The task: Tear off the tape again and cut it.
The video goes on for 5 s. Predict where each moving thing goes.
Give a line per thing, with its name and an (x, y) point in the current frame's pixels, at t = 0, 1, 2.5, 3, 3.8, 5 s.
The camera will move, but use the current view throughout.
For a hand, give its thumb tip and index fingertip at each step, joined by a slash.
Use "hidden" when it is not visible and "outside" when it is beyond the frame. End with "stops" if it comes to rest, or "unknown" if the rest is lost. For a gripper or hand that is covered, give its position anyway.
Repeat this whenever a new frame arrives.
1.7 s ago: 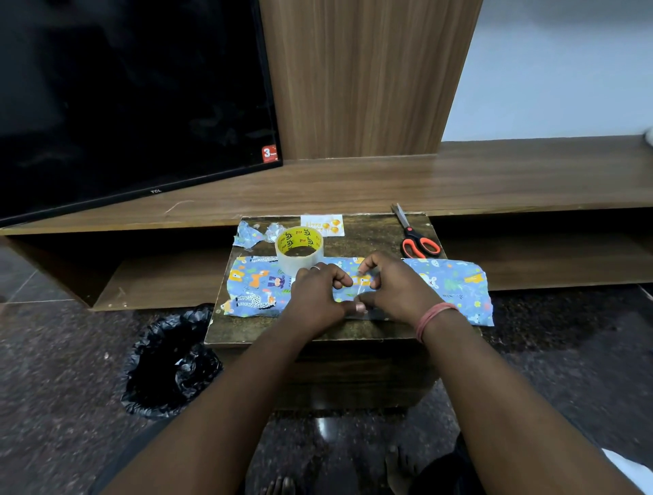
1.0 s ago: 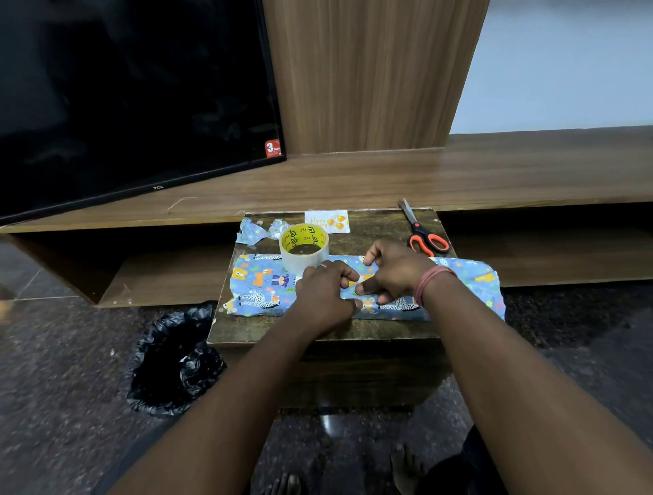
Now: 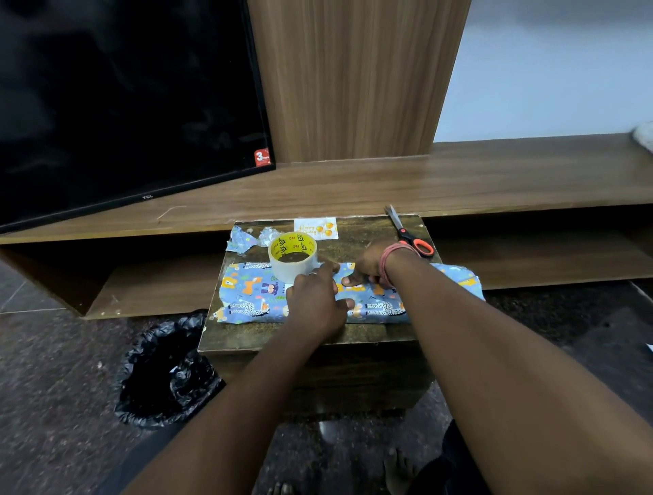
clear tape roll with yellow core: (293, 256) (293, 256) (302, 241) (303, 242) (312, 236) (306, 237)
left hand: (351, 297)/(336, 263) (338, 303)/(335, 265) (288, 258)/(289, 251) (300, 246)/(299, 251) (308, 251)/(316, 246) (311, 250)/(320, 235)
right hand: (346, 280)/(370, 279) (340, 317)/(354, 288) (299, 255)/(318, 219) (316, 239)/(317, 223) (319, 246)/(320, 221) (320, 238)/(318, 229)

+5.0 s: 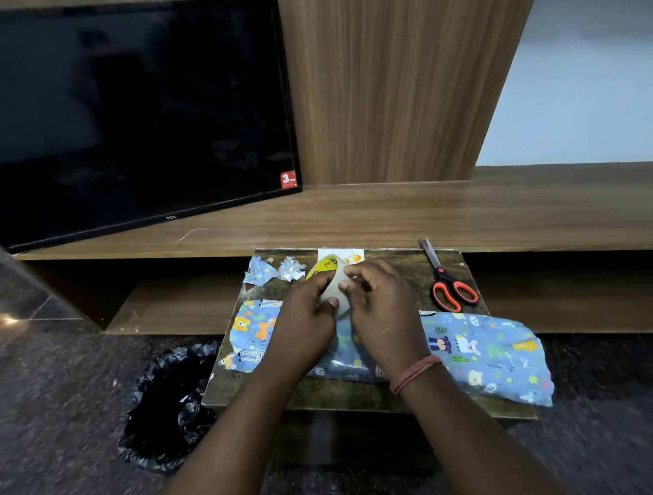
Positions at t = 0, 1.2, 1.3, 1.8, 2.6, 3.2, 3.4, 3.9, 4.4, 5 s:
clear tape roll with yellow core: (331, 281) (335, 276) (335, 276) (335, 277) (334, 274) (343, 279) (344, 291) (339, 290) (340, 291) (342, 285)
left hand: (336, 297)/(346, 277) (343, 287)/(355, 278) (343, 288)/(355, 279) (341, 292)/(353, 285) (340, 288)/(352, 281) (348, 289)/(357, 285) (344, 285)/(351, 287) (338, 282)/(348, 282) (335, 280)/(333, 301) (364, 289)/(340, 289)
right hand: (347, 283)/(345, 273) (356, 283)/(348, 270) (358, 282)/(350, 271) (359, 283)/(354, 279) (360, 278)/(350, 269) (364, 281)/(357, 281) (363, 283)/(357, 286) (348, 279)/(348, 269) (362, 279)/(357, 284) (371, 268)/(367, 270)

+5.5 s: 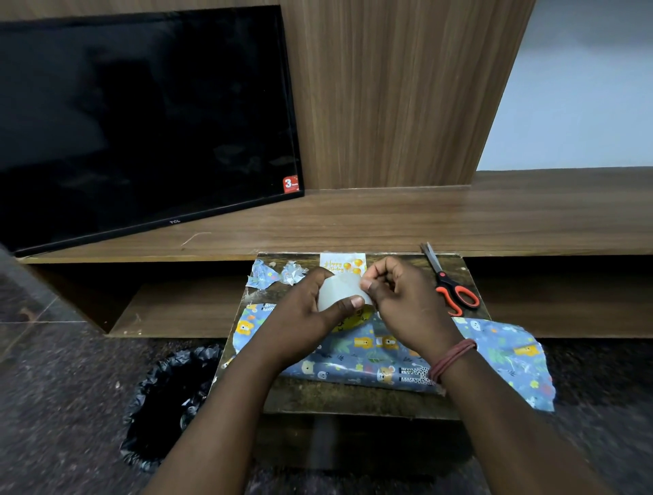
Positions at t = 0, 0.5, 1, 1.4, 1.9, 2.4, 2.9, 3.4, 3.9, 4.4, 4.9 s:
clear tape roll with yellow core: (342, 295) (335, 301) (331, 297) (327, 296) (326, 294) (323, 328) (313, 339) (316, 334) (329, 284) (353, 279) (335, 278)
black and orange scissors: (446, 283) (446, 283) (446, 283) (446, 283) (446, 283) (446, 283) (446, 283) (446, 283) (457, 272) (456, 271) (457, 212)
left hand: (360, 296)/(345, 291) (353, 317)/(343, 297) (350, 307)/(345, 295) (350, 307)/(332, 276) (362, 308)/(345, 281) (352, 341)/(357, 303) (350, 338)/(356, 311) (347, 330)/(360, 305) (365, 284)/(377, 272) (384, 282)/(403, 271) (365, 276)/(378, 264)
right hand: (363, 279)/(365, 285) (363, 288)/(364, 292) (364, 288)/(366, 285) (368, 286)/(370, 282) (367, 273)/(369, 274) (359, 279)/(360, 280) (354, 276)/(354, 279) (373, 257)/(375, 240) (452, 281)/(453, 280) (450, 282)/(457, 285) (414, 247)/(412, 244)

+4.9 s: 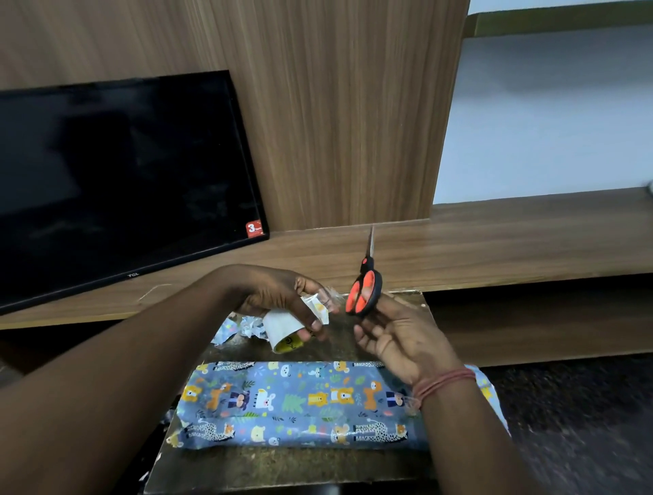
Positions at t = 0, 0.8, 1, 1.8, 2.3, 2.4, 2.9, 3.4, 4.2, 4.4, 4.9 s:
clear tape roll with yellow core: (285, 331) (257, 319) (247, 314) (250, 321) (252, 328) (256, 331) (249, 333) (240, 331) (274, 325) (271, 321) (260, 322)
black and orange scissors: (366, 276) (334, 282) (314, 304) (294, 316) (312, 330) (319, 328) (321, 324) (296, 275) (284, 295) (273, 291) (284, 304)
left hand: (314, 328)/(330, 312) (284, 313)/(301, 300) (276, 308)/(290, 296) (277, 311)/(291, 299) (278, 315)/(292, 299) (282, 319)/(296, 303) (276, 320)/(289, 305) (267, 318)/(280, 303) (300, 304)/(306, 297) (292, 302)/(302, 285) (291, 310)/(300, 288)
right hand: (359, 295)/(358, 291) (329, 312)/(340, 290) (314, 322)/(320, 321) (302, 326)/(317, 328) (326, 327)/(341, 317) (339, 321)/(350, 316) (311, 318)/(310, 317) (314, 269)/(320, 254) (330, 307)/(327, 307) (317, 335)/(305, 312) (289, 318)/(294, 333)

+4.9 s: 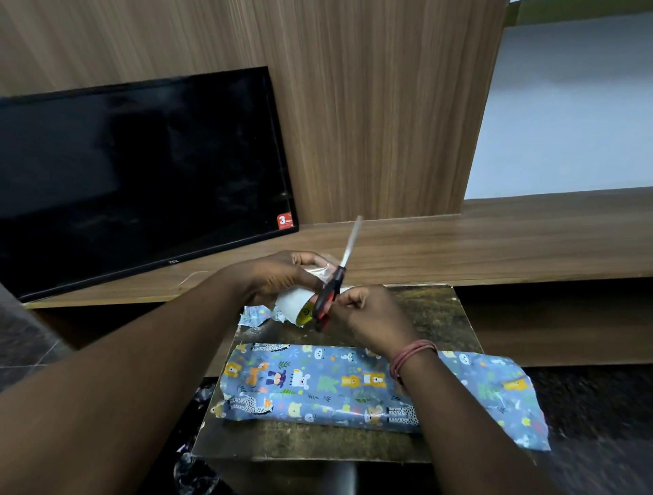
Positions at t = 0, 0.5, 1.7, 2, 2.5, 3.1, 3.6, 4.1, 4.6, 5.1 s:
clear tape roll with yellow core: (297, 306) (309, 303) (277, 289) (283, 291) (289, 302) (291, 299) (299, 303) (303, 306) (302, 306) (318, 320)
black and orange scissors: (336, 280) (351, 280) (354, 307) (344, 309) (346, 310) (351, 306) (359, 308) (358, 306) (372, 277) (410, 305)
left hand: (326, 295)/(335, 276) (337, 287)/(344, 271) (300, 278)/(315, 263) (305, 277)/(314, 266) (308, 286)/(328, 277) (311, 281)/(331, 271) (313, 279)/(327, 271) (313, 285)/(329, 274) (319, 293)/(343, 273) (336, 316)/(353, 274)
right hand: (325, 302)/(330, 317) (340, 304)/(327, 291) (337, 330)/(345, 337) (339, 333)/(348, 342) (343, 337)/(348, 340) (349, 332)/(361, 337) (357, 336)/(362, 341) (359, 338)/(365, 340) (357, 303)/(365, 308) (395, 323)/(428, 317)

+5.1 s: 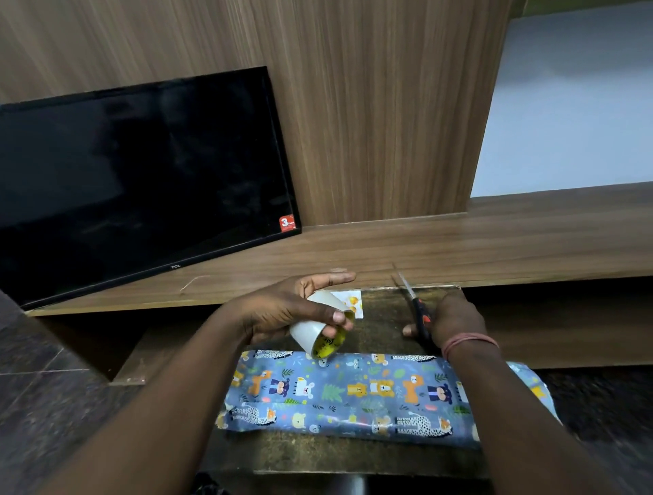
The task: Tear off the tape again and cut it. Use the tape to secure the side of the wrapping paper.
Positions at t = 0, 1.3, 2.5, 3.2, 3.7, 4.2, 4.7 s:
clear tape roll with yellow core: (321, 327) (322, 331) (340, 314) (442, 289) (440, 301) (450, 310) (450, 310)
black and orange scissors: (417, 308) hidden hidden (406, 318) stops
cut piece of clear tape: (339, 276) (330, 278) (335, 267) (352, 298) (351, 321) (345, 356) (335, 355)
left hand: (340, 322)/(357, 278) (358, 336)/(351, 281) (361, 331)/(340, 260) (368, 330)/(363, 298) (356, 356)/(365, 319) (343, 395)/(363, 370) (276, 420)/(307, 401)
right hand: (402, 327)/(436, 320) (335, 307)/(338, 314) (352, 273)/(369, 296) (445, 289)/(446, 300) (439, 302)/(444, 297) (351, 352)/(350, 350) (344, 340)/(343, 342)

